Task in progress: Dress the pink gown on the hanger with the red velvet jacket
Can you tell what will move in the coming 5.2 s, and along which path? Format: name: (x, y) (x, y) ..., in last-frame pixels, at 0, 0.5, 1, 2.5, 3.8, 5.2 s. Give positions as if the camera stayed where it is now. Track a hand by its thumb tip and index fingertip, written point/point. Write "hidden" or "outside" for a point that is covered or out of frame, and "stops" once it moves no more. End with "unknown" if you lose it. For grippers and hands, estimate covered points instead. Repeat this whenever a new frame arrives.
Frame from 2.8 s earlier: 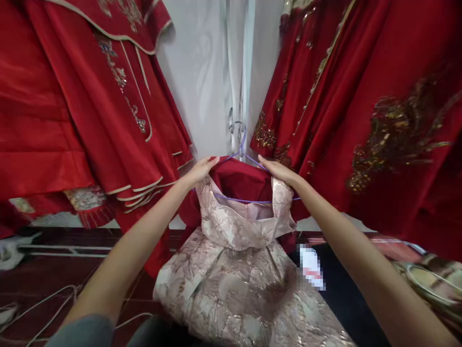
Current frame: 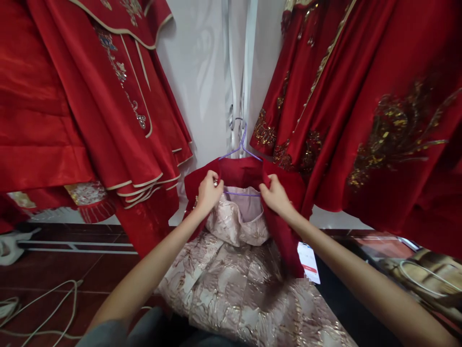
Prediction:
red velvet jacket: (243, 177) (247, 194) (246, 200) stops
left hand: (221, 183)/(219, 182) (233, 194)/(234, 184) (235, 199)/(235, 195) (242, 198)/(240, 197) (241, 210)/(238, 202) (224, 221)/(226, 221)
right hand: (262, 185)/(265, 182) (240, 200)/(245, 191) (243, 195)/(243, 189) (245, 193)/(247, 186) (236, 233)/(239, 215) (232, 227)/(231, 219)

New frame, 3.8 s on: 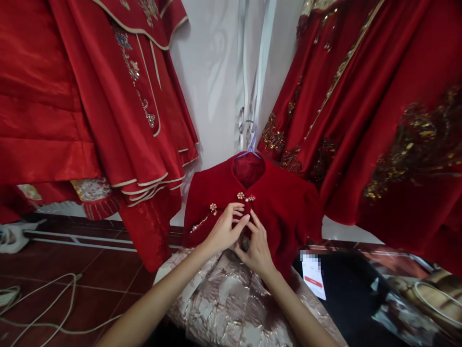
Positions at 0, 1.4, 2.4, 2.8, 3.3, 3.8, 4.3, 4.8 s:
left hand: (247, 217)/(244, 208) (229, 226)/(230, 226) (218, 217)/(217, 208) (217, 215)/(216, 207) (216, 209)/(216, 207) (198, 220)/(198, 217) (223, 244)/(224, 232) (226, 242)/(227, 230)
right hand: (240, 240)/(245, 222) (237, 233)/(236, 225) (228, 218)/(226, 214) (224, 211)/(221, 208) (221, 208)/(219, 206) (245, 233)/(243, 233) (239, 243)/(240, 238) (235, 235)/(236, 234)

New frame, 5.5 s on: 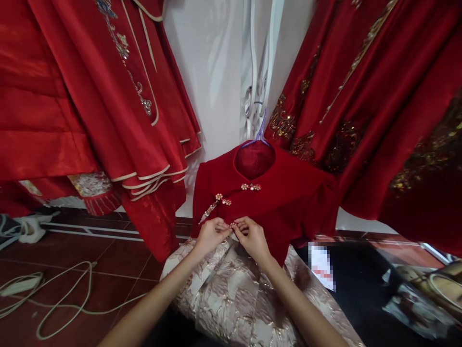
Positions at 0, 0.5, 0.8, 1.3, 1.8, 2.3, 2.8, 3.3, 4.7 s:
left hand: (231, 231)/(227, 229) (230, 230)/(229, 230) (230, 229)/(229, 230) (221, 224)/(220, 222) (228, 233)/(225, 229) (229, 233)/(225, 230) (229, 232)/(225, 230) (232, 234)/(226, 231) (227, 201)/(227, 201)
right hand: (235, 226)/(234, 224) (235, 226)/(234, 225) (235, 226)/(234, 225) (252, 227)/(254, 221) (233, 244)/(234, 227) (234, 241)/(236, 226) (240, 236)/(241, 224) (238, 239)/(239, 226) (241, 241)/(241, 233)

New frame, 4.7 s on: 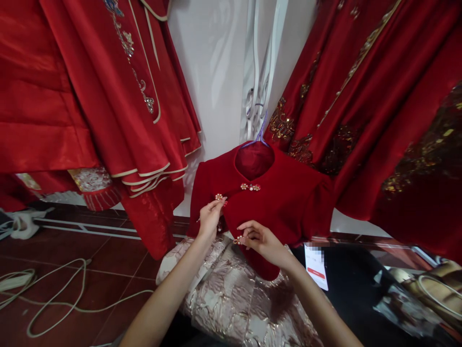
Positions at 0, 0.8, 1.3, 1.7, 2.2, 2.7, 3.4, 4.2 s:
red velvet jacket: (258, 202) (263, 201) (260, 205) (259, 173) (258, 169) (259, 173) (242, 184) (220, 251)
pink brocade gown: (242, 277) (242, 277) (242, 277) (242, 277) (242, 277) (249, 270) (261, 259) (269, 256)
left hand: (226, 200)/(226, 199) (252, 189)/(252, 187) (246, 185)/(253, 174) (197, 166)/(202, 144) (195, 154)/(200, 150) (200, 156)/(201, 158) (193, 165)/(183, 164) (223, 166)/(218, 153)
right hand: (239, 239)/(239, 231) (289, 255)/(282, 247) (262, 207)/(257, 194) (264, 196)/(291, 176) (290, 178)/(305, 173) unknown

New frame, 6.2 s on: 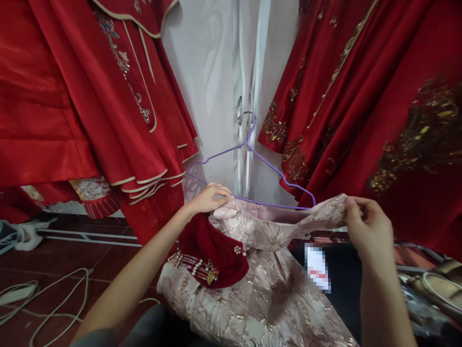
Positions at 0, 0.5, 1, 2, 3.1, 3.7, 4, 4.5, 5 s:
red velvet jacket: (209, 254) (209, 254) (209, 254) (209, 254) (209, 254) (213, 256) (201, 243) (244, 171) (239, 171)
pink brocade gown: (256, 270) (257, 270) (258, 265) (252, 264) (255, 263) (255, 263) (253, 262) (249, 258) (247, 256)
left hand: (233, 199)/(232, 205) (236, 200)/(235, 205) (261, 203)/(261, 211) (193, 183)/(193, 183) (219, 163)/(218, 161) (213, 221)/(207, 220) (205, 209)/(201, 211) (234, 147)/(235, 145) (238, 149)/(239, 153)
right hand: (347, 202)/(346, 202) (347, 197)/(345, 196) (311, 161)/(308, 161) (297, 166)/(298, 169) (297, 167)/(296, 171) (296, 167)/(294, 171) (297, 167)/(295, 171) (295, 166)/(291, 173) (269, 153)/(263, 178)

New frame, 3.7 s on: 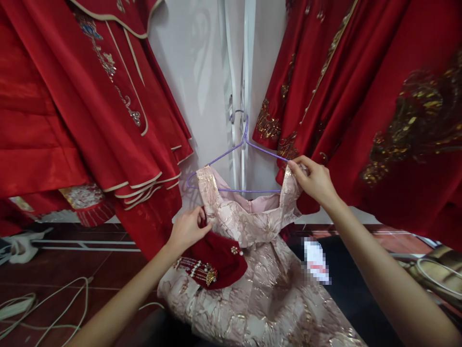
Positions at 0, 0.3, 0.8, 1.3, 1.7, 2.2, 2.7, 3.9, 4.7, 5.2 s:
red velvet jacket: (211, 258) (199, 246) (235, 172) (231, 172) (235, 173) (229, 173) (234, 172) (245, 169) (244, 173) (244, 194)
pink brocade gown: (253, 262) (251, 261) (247, 256) (244, 255) (243, 258) (243, 258) hidden (243, 261) stops
left hand: (211, 222)/(205, 221) (202, 210)/(198, 213) (227, 147)/(228, 144) (231, 148)/(233, 153) (227, 146)/(229, 150) (224, 151)/(228, 153) (223, 152)/(229, 147) (187, 158)/(193, 150) (198, 179)/(194, 172) (240, 184)/(238, 179)
right hand: (290, 164)/(289, 168) (291, 163)/(289, 167) (289, 162)/(286, 169) (263, 150)/(259, 176) (268, 150)/(261, 163) (266, 154)/(264, 167) unknown

